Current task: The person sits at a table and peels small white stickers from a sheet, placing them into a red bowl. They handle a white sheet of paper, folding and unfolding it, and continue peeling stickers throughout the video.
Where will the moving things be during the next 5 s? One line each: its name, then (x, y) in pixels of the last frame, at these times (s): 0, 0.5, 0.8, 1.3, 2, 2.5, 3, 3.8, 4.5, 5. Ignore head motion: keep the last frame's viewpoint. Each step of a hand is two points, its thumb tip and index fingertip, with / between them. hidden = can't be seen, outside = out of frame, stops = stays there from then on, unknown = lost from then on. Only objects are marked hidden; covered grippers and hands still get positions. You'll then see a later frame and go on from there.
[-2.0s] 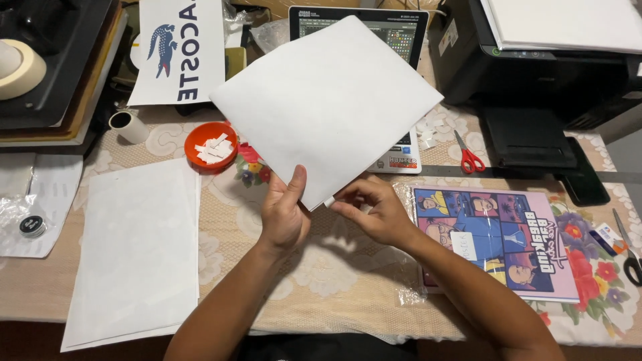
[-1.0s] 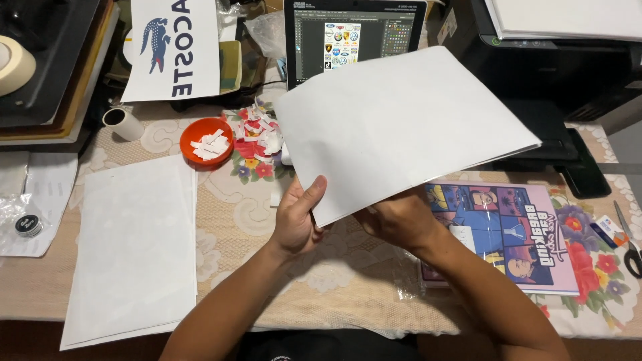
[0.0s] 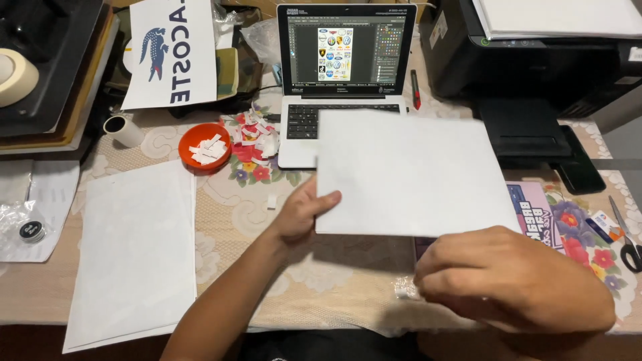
white paper sheets: (411, 175) (413, 227) (415, 235) stops
small white tape strip: hidden (423, 219) (417, 203) (410, 168) (472, 136) (463, 150) (461, 153) (396, 145) (400, 155) (403, 147)
left hand: (343, 198)/(340, 167) (354, 243)/(348, 232) (337, 243)/(334, 237) (268, 156)/(265, 151) (302, 135)/(304, 124) (413, 135)/(414, 133) (438, 146)/(440, 141) (373, 146)/(378, 134) (378, 152)/(379, 140) (378, 151)/(378, 139)
right hand: (439, 303)/(424, 293) (433, 228)/(424, 220) (421, 210)/(420, 202) (416, 175)/(411, 160) (473, 141)/(484, 118) (456, 157)/(471, 143) (454, 158)/(472, 142) (389, 151)/(427, 127) (394, 157)/(440, 132) (391, 154)/(430, 124)

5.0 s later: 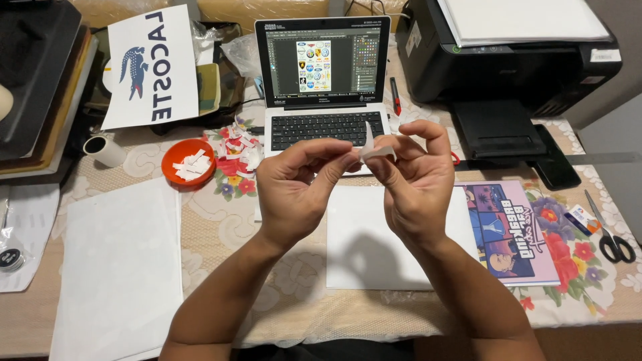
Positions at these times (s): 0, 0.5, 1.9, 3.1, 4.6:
small white tape strip: (377, 152) (378, 150) (383, 148) (389, 147) (382, 172)
left hand: (353, 157)/(352, 146) (356, 160)/(354, 148) (365, 171)/(359, 153) (377, 172)/(361, 153) (375, 173)/(383, 181)
right hand: (367, 160)/(403, 129) (369, 159)/(396, 128) (372, 160)/(415, 132) (380, 157)/(405, 134) (393, 157)/(394, 155)

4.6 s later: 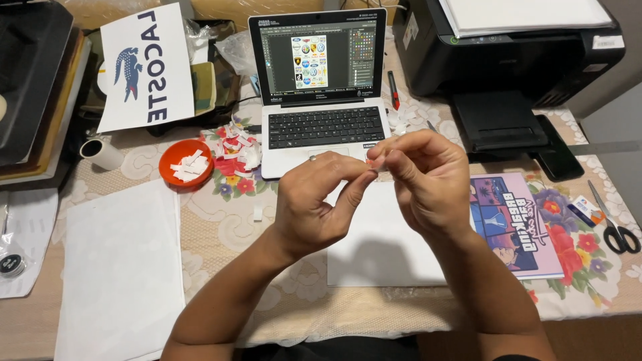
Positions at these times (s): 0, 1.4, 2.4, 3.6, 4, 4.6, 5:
white paper sheets: (401, 235) (401, 235) (401, 235) (392, 236) (394, 235) (381, 205) (353, 153)
small white tape strip: (379, 168) (363, 161) hidden hidden hidden hidden hidden
left hand: (371, 170)/(380, 178) (347, 158)/(353, 168) (303, 154)/(309, 164) (324, 217)/(313, 197) (324, 213)/(309, 191) (312, 212)/(324, 195) (286, 183)/(284, 194)
right hand: (390, 153)/(391, 151) (381, 152)/(386, 129) (363, 155)/(357, 135) (442, 205)/(467, 181) (456, 201)/(459, 182) (433, 135)/(431, 125) (435, 154)/(440, 136)

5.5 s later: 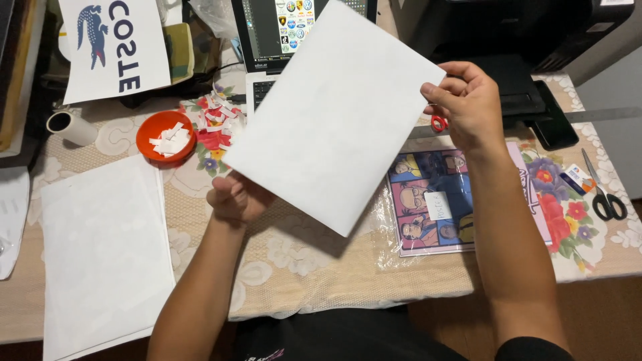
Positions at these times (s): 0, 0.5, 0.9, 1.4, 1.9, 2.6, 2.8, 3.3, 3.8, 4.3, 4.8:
white paper sheets: (336, 116) (309, 116) (310, 129) (290, 132) (275, 134) (275, 136) (273, 134) (273, 134) (273, 133) (281, 139) (286, 145)
left hand: (213, 181)/(271, 146) (310, 227)/(309, 198) (329, 192)/(326, 174) (332, 190)/(333, 172) (323, 184)/(315, 163) (328, 182)/(314, 164) (328, 183)/(313, 165) (324, 181)/(308, 165) (329, 183)/(315, 167) (321, 183)/(308, 158) (319, 182)/(307, 162)
right hand: (422, 87)/(438, 71) (417, 141)/(435, 130) (351, 198)/(358, 174) (349, 186)/(347, 176) (338, 182)/(346, 180) (341, 178)/(343, 178) (341, 180)/(347, 176) (338, 179)/(346, 180) (346, 180)/(354, 180) (341, 182)/(343, 186) (340, 185)/(342, 190)

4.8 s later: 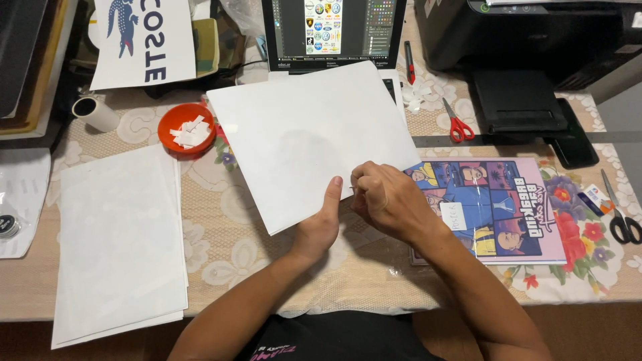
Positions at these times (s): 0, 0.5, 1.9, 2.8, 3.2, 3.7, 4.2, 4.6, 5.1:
white paper sheets: (313, 140) (304, 138) (292, 122) (356, 137) (360, 135) (368, 141) (308, 124) (312, 131) (314, 135)
left hand: (336, 181)/(325, 161) (318, 183)/(313, 181) (310, 185)/(305, 170) (337, 181)/(336, 179) (340, 182)/(338, 180) (340, 196)/(338, 192) (296, 175)/(293, 172) (300, 174)/(295, 179) (302, 174)/(296, 180)
right hand: (357, 186)/(359, 191) (360, 201)/(363, 204) (348, 191)/(351, 185) (353, 202)/(350, 184) (361, 199)/(364, 176) (375, 166)/(380, 153) (523, 159)/(523, 146) (620, 186)/(618, 177) (607, 186)/(606, 183)

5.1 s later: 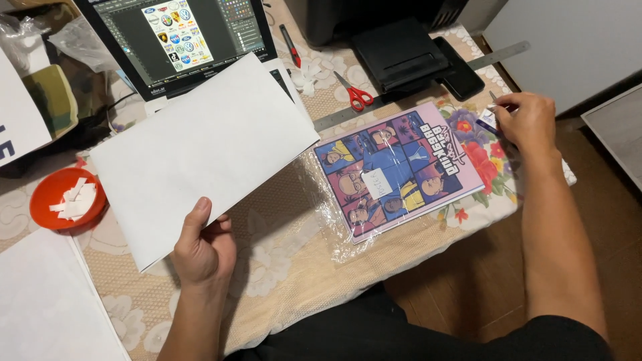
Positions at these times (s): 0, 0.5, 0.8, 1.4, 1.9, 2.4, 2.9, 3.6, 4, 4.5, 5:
white paper sheets: (203, 158) (209, 155) (215, 150) (235, 171) (218, 184) (207, 191) (216, 196) (220, 233) (224, 232) (223, 214) (227, 220)
left hand: (206, 202)/(202, 211) (216, 202)/(220, 204) (239, 225)/(230, 201) (180, 198)/(175, 176) (168, 200)/(157, 172) (156, 199)/(159, 187) (163, 206)/(163, 180) (176, 218)/(172, 202) (187, 218)/(183, 196) (182, 213)/(174, 191) (184, 214)/(173, 192)
right hand: (498, 106)/(496, 103) (486, 105)/(501, 106) (492, 98)/(497, 94) (483, 96)/(497, 103) (484, 100)/(488, 107) (486, 99)/(490, 103) (492, 96)/(490, 97) (489, 90)/(489, 98) (492, 82)/(493, 75) (495, 73)/(491, 85) (396, 139)/(387, 151)

